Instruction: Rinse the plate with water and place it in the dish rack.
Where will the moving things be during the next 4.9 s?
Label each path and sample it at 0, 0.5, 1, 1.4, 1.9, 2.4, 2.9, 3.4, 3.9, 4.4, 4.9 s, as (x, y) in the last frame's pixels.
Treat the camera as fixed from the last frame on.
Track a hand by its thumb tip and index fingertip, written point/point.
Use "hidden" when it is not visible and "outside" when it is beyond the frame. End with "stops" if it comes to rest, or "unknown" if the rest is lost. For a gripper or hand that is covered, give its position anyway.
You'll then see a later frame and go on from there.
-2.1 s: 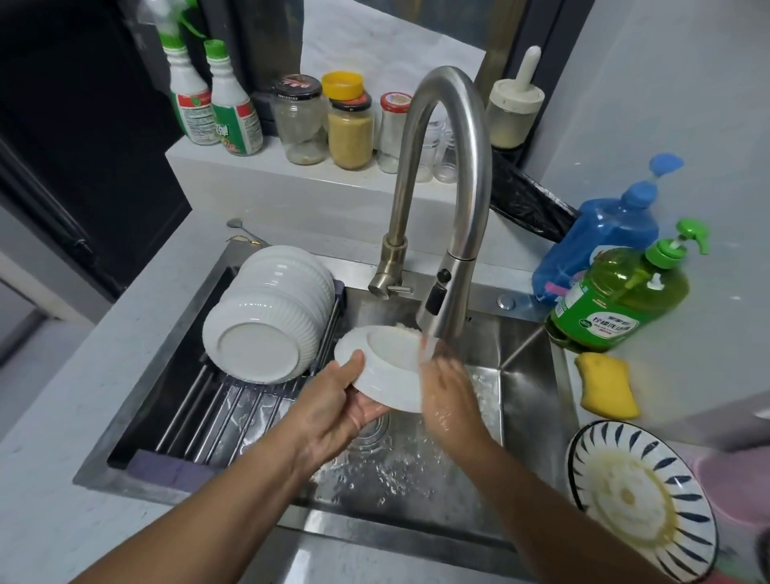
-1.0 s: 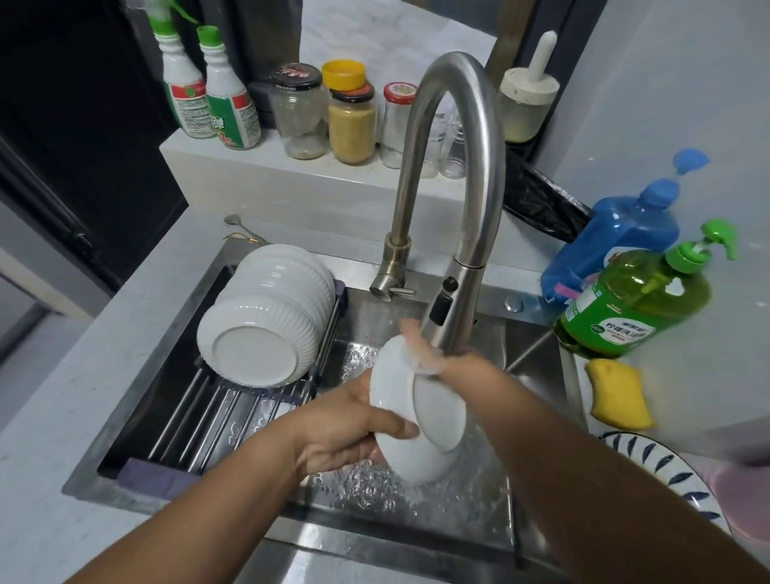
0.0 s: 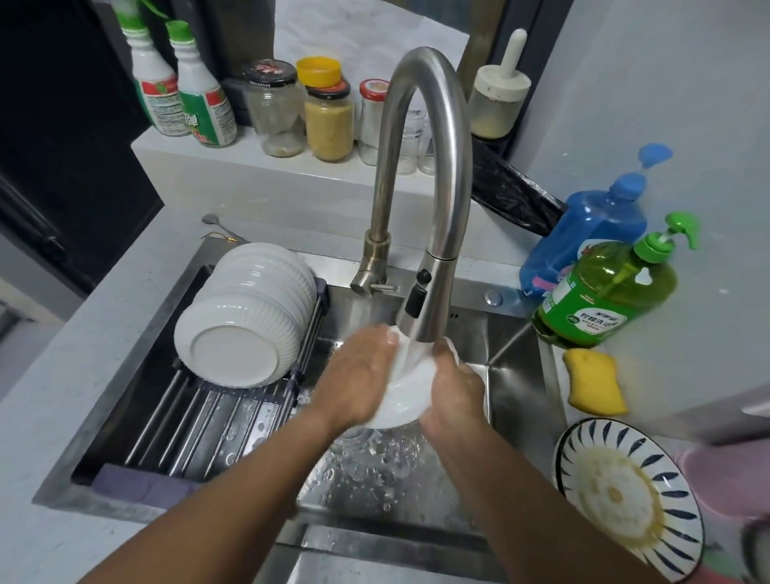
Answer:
white plate with blue petal pattern: (407, 379) (389, 354) (372, 369) (397, 373) (380, 378) (378, 391) (375, 409) (271, 370) (240, 362) (236, 359) (228, 358)
left hand: (392, 330)/(393, 337) (386, 334)/(387, 355) (324, 340)/(362, 354) (329, 348)/(380, 373) (319, 352)/(353, 365) (316, 362)/(335, 349) (321, 404)/(338, 412) (182, 340)/(239, 370) (157, 328)/(205, 357) (164, 319)/(202, 351) (306, 388)/(308, 375)
right hand: (434, 339)/(423, 356) (415, 343)/(412, 348) (371, 406)/(361, 393) (341, 406)/(325, 375) (432, 366)/(420, 350) (435, 389)/(423, 367) (418, 407)/(426, 377) (311, 367)/(328, 372) (256, 365)/(286, 345) (275, 366)/(298, 347) (412, 418)/(410, 430)

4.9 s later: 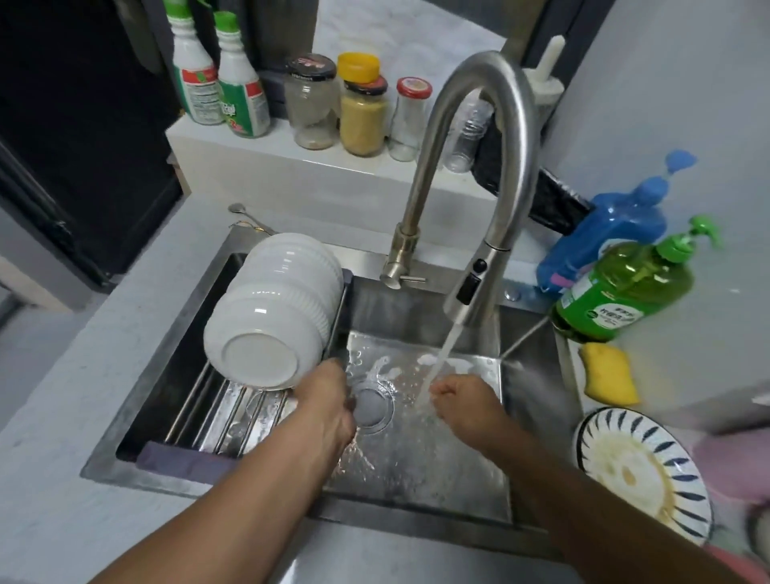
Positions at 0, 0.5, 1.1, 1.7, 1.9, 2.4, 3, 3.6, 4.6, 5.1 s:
white plate with blue petal pattern: (640, 474) (640, 474) (630, 483) (623, 457) (557, 411) (429, 362) (431, 369) (438, 371) (410, 363) (431, 383)
left hand: (347, 373)/(348, 360) (540, 439)/(549, 440) (583, 440)/(576, 429) (588, 422)/(588, 426) (528, 410)/(518, 399) (394, 380)/(405, 344) (382, 357)/(389, 362) (418, 403)/(425, 384) (376, 337)/(392, 341) (435, 414)/(436, 358)
right hand: (444, 405)/(441, 416) (595, 421)/(593, 434) (646, 435)/(637, 439) (660, 418)/(644, 423) (618, 399)/(604, 400) (481, 380)/(483, 383) (484, 375)/(469, 378) (478, 327)/(471, 361) (449, 328)/(431, 343) (428, 332)/(431, 337)

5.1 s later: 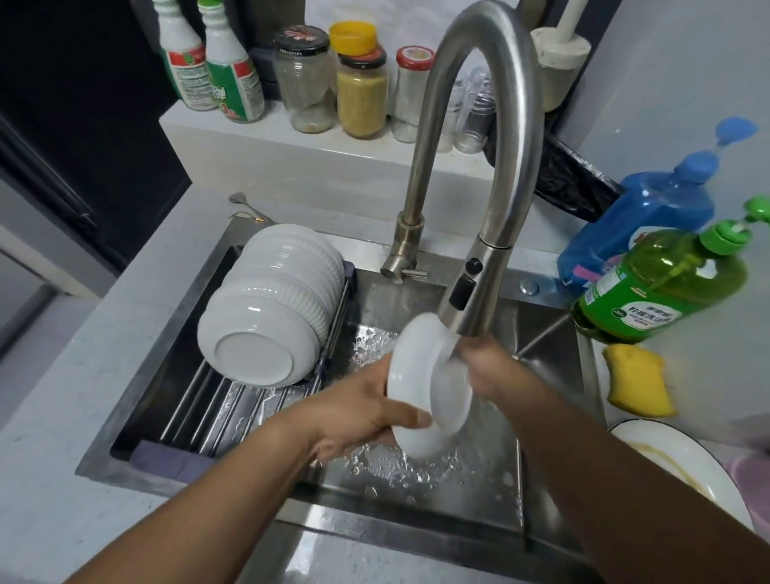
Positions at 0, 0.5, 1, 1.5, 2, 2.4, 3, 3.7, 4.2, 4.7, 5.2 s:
white plate with blue petal pattern: (430, 385) (423, 384) (413, 370) (430, 362) (418, 342) (395, 373) (398, 355) (400, 376) (395, 385) (283, 357) (259, 368)
left hand: (425, 425)/(431, 362) (408, 404)/(415, 357) (396, 346)/(380, 327) (418, 356)/(416, 338) (410, 320)/(444, 349) (349, 342)/(392, 356) (342, 336)/(373, 338) (335, 358)/(359, 348) (342, 401)/(362, 396) (197, 342)/(256, 363) (187, 331)/(227, 366)
right hand: (427, 331)/(431, 336) (426, 337)/(435, 342) (448, 342)/(436, 349) (453, 346)/(441, 356) (414, 345)/(409, 348) (403, 390)/(407, 367) (460, 380)/(450, 352) (459, 374)/(449, 348) (441, 393)/(451, 359) (321, 364)/(339, 368) (284, 360)/(310, 390)

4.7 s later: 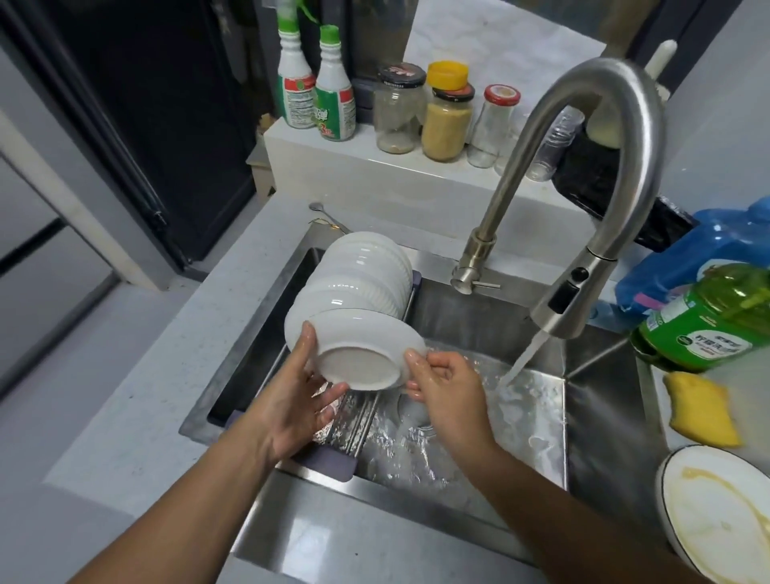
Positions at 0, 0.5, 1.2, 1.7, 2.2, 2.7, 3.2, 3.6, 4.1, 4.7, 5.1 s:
white plate with blue petal pattern: (363, 349) (332, 360) (328, 358) stops
white plate with thin black rim: (722, 512) (722, 512) (722, 512) (722, 512) (726, 537) (621, 455) (492, 373) (487, 387) (493, 384) (486, 373) (467, 374)
left hand: (305, 324)/(340, 351) (285, 316)/(307, 354) (318, 323)/(278, 344) (521, 416)/(528, 409) (686, 500)/(665, 499) (562, 451)/(569, 443) (446, 394)/(449, 376) (460, 399)/(446, 399) (463, 428)/(496, 401) (498, 373)/(496, 357) (455, 363)/(463, 360)
right hand: (408, 356)/(419, 362) (362, 352)/(381, 384) (429, 374)/(433, 392) (606, 416)/(600, 425) (699, 451)/(697, 461) (632, 416)/(628, 415) (537, 406)/(552, 412) (541, 415)/(527, 408) (557, 381)/(545, 390) (482, 304)/(469, 320) (506, 354)/(489, 348)

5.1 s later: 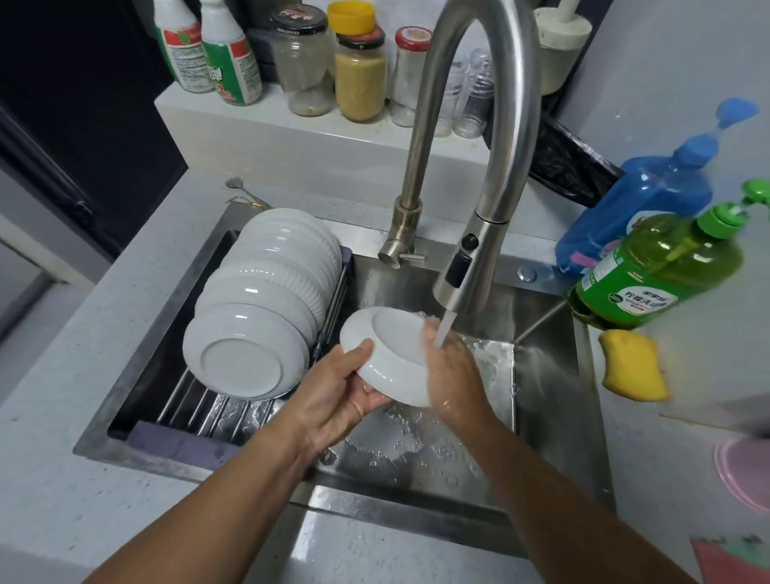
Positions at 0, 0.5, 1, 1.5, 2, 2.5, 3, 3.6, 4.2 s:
white plate with thin black rim: (395, 355) (420, 365) (417, 372) (398, 335) (407, 362) (402, 348) (420, 366) (420, 371) (305, 369)
left hand: (375, 347)/(389, 341) (405, 331)/(408, 347) (405, 291)/(418, 331) (370, 312)/(420, 338) (359, 326)/(388, 339) (358, 313)/(381, 314) (369, 336)/(393, 348) (357, 362)/(370, 355) (238, 352)/(265, 371)
right hand: (432, 331)/(420, 325) (437, 328)/(438, 337) (432, 337)/(433, 340) (393, 345)/(399, 343) (409, 369)/(421, 356) (453, 401)/(440, 380) (479, 373)/(464, 350) (491, 346)/(470, 343) (371, 371)/(377, 377)

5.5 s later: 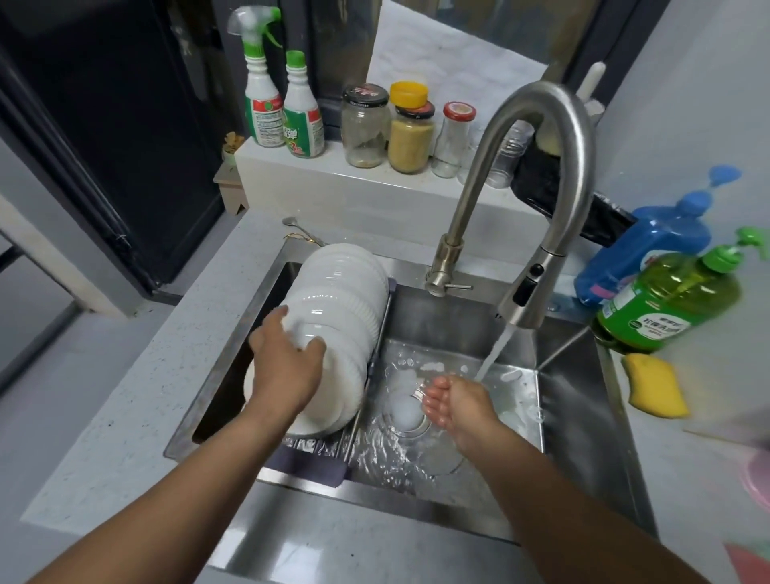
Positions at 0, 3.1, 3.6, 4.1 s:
white plate with thin black rim: (310, 383) (348, 374) stops
steel pull-out faucet spray head: (531, 289) hidden hidden (555, 395)
left hand: (317, 338)/(284, 307) (602, 282)/(583, 294) (601, 287)/(587, 300) (613, 288)/(600, 313)

